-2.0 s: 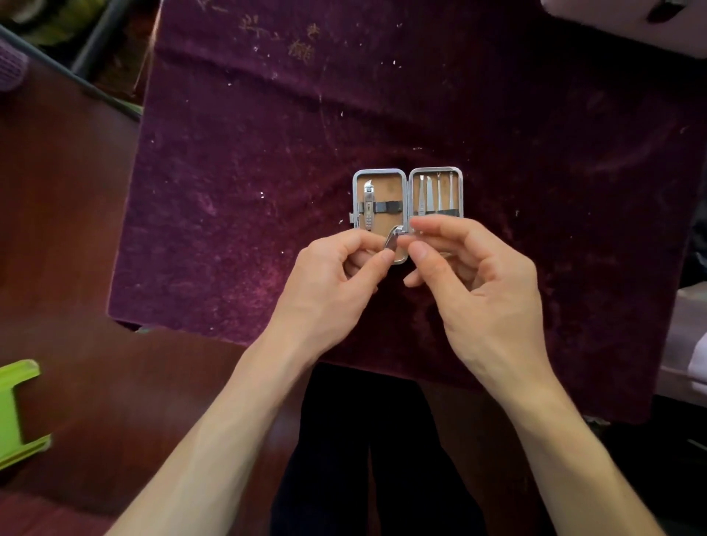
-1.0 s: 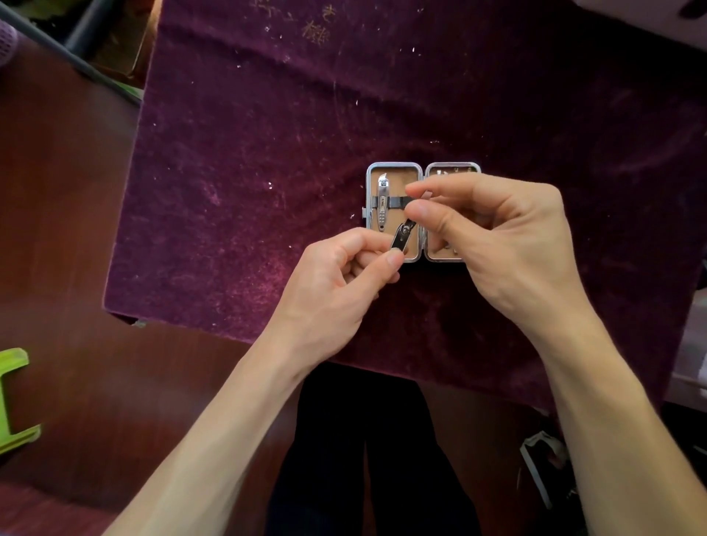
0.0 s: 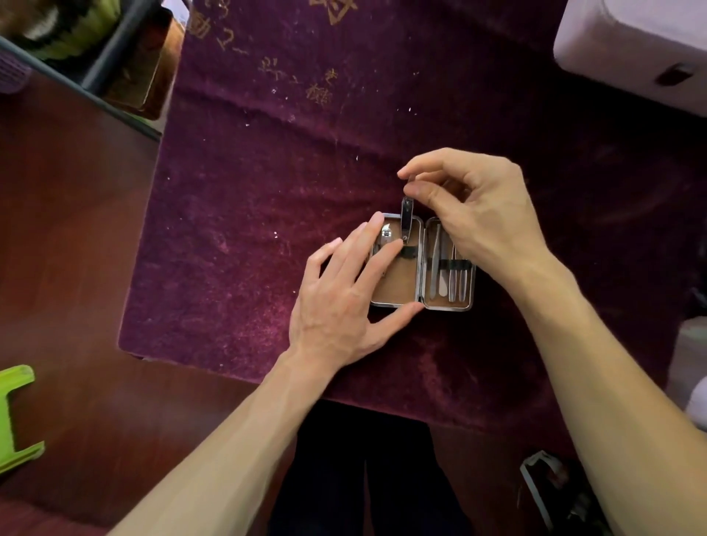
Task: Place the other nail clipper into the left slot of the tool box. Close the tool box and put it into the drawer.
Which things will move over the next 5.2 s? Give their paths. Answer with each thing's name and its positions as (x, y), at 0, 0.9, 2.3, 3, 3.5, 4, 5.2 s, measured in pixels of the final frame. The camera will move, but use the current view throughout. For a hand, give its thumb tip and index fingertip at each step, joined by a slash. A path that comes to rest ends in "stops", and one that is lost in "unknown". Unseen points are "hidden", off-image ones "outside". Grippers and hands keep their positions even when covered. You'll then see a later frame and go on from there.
silver nail clipper: (408, 208) (409, 253) (409, 251) (409, 251) (409, 251) (409, 251) hidden
left hand: (415, 297)/(390, 236) (412, 298)/(397, 250) (403, 299)/(390, 262) (405, 293)/(394, 266) (400, 297)/(394, 267) (378, 263)/(353, 222) (393, 263)/(413, 243)
right hand: (413, 182)/(403, 172) (417, 216)/(409, 207) (398, 309)/(405, 276) (392, 297)/(428, 260) (393, 288)/(437, 254) (472, 288)/(502, 264) (431, 294)/(465, 247)

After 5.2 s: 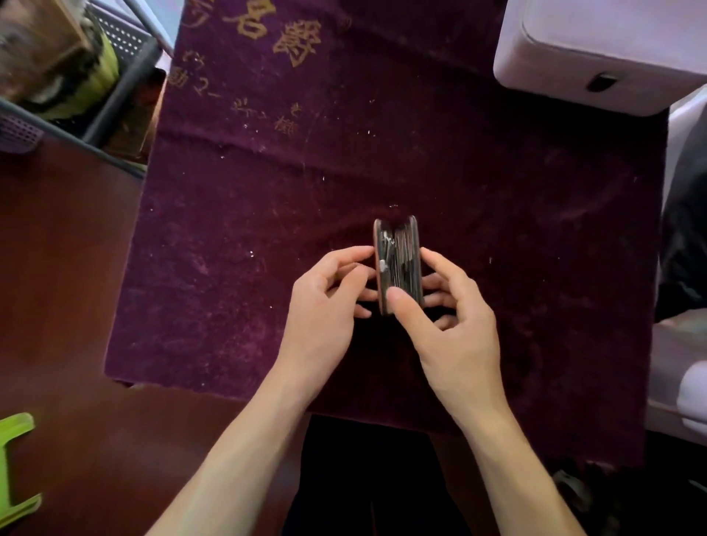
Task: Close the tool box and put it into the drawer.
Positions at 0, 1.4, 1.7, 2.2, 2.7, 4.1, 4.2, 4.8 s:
brown manicure tool case: (398, 265) (404, 268) (406, 271) outside hidden hidden hidden outside
left hand: (359, 270)/(375, 250) (386, 279)/(387, 255) (389, 281)/(392, 259) (254, 526)/(266, 497) outside outside outside outside
right hand: (394, 296)/(424, 249) (421, 281)/(421, 248) (407, 283)/(406, 256) outside unknown

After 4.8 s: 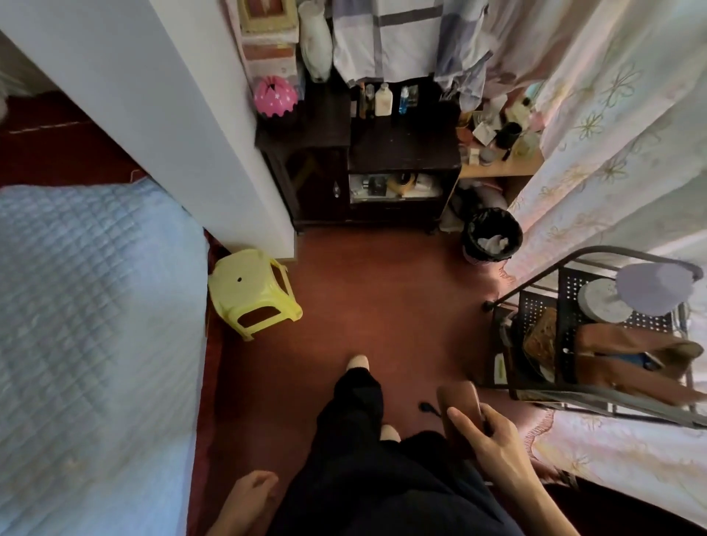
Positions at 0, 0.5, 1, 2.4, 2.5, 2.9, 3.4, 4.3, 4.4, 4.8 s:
brown manicure tool case: (461, 414) (466, 308) (469, 223) (439, 186) (435, 197) (419, 222) (414, 221) (418, 230) (418, 231) (421, 235)
left hand: (272, 488)/(273, 489) (331, 273)/(335, 276) (322, 275)/(323, 280) (389, 208)/(393, 207) (392, 216)/(396, 217) (388, 226)/(394, 229) (385, 216)/(388, 219) (374, 212)/(382, 223) (375, 212)/(382, 224) (374, 221)/(381, 233)
right hand: (452, 415)/(455, 428) (456, 299)/(457, 310) (462, 212)/(464, 221) (438, 168)/(434, 180) (433, 179)/(428, 193) (418, 210)/(415, 220) (415, 212)/(412, 220) (417, 223)/(414, 230) stops

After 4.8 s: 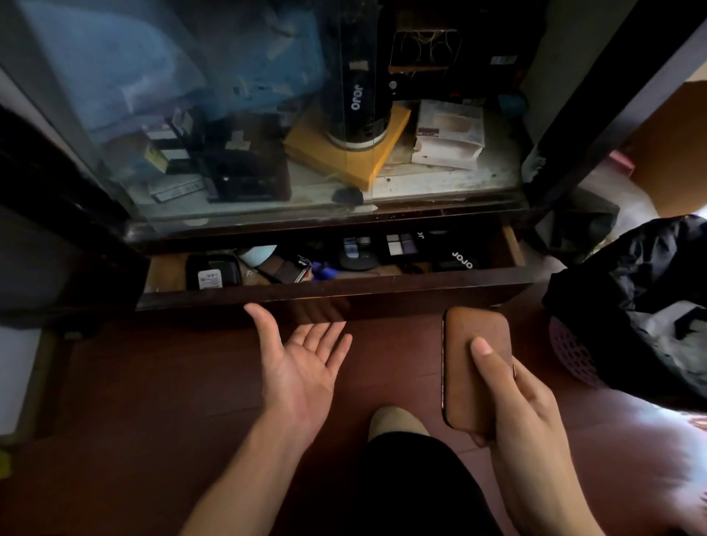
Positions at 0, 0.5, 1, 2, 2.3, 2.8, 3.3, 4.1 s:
brown manicure tool case: (477, 369) (505, 414) (414, 297) (344, 331) stops
dark wooden drawer: (334, 298) (332, 365) (328, 376) (328, 376) (328, 376) (330, 374) (332, 359) (335, 302)
left hand: (247, 305)/(306, 323) (239, 375)/(308, 374) (211, 388)/(285, 373) (206, 395)/(252, 384) (202, 395)/(256, 389) (197, 392)/(256, 385) (199, 377)/(259, 376) (211, 315)/(260, 332)
right hand: (471, 338)/(452, 371) (518, 394)/(485, 422) (399, 272)/(402, 288) (329, 318)/(335, 315) (372, 341)/(376, 344) (448, 377)/(474, 388) (449, 361)/(480, 372) (433, 300)/(463, 313)

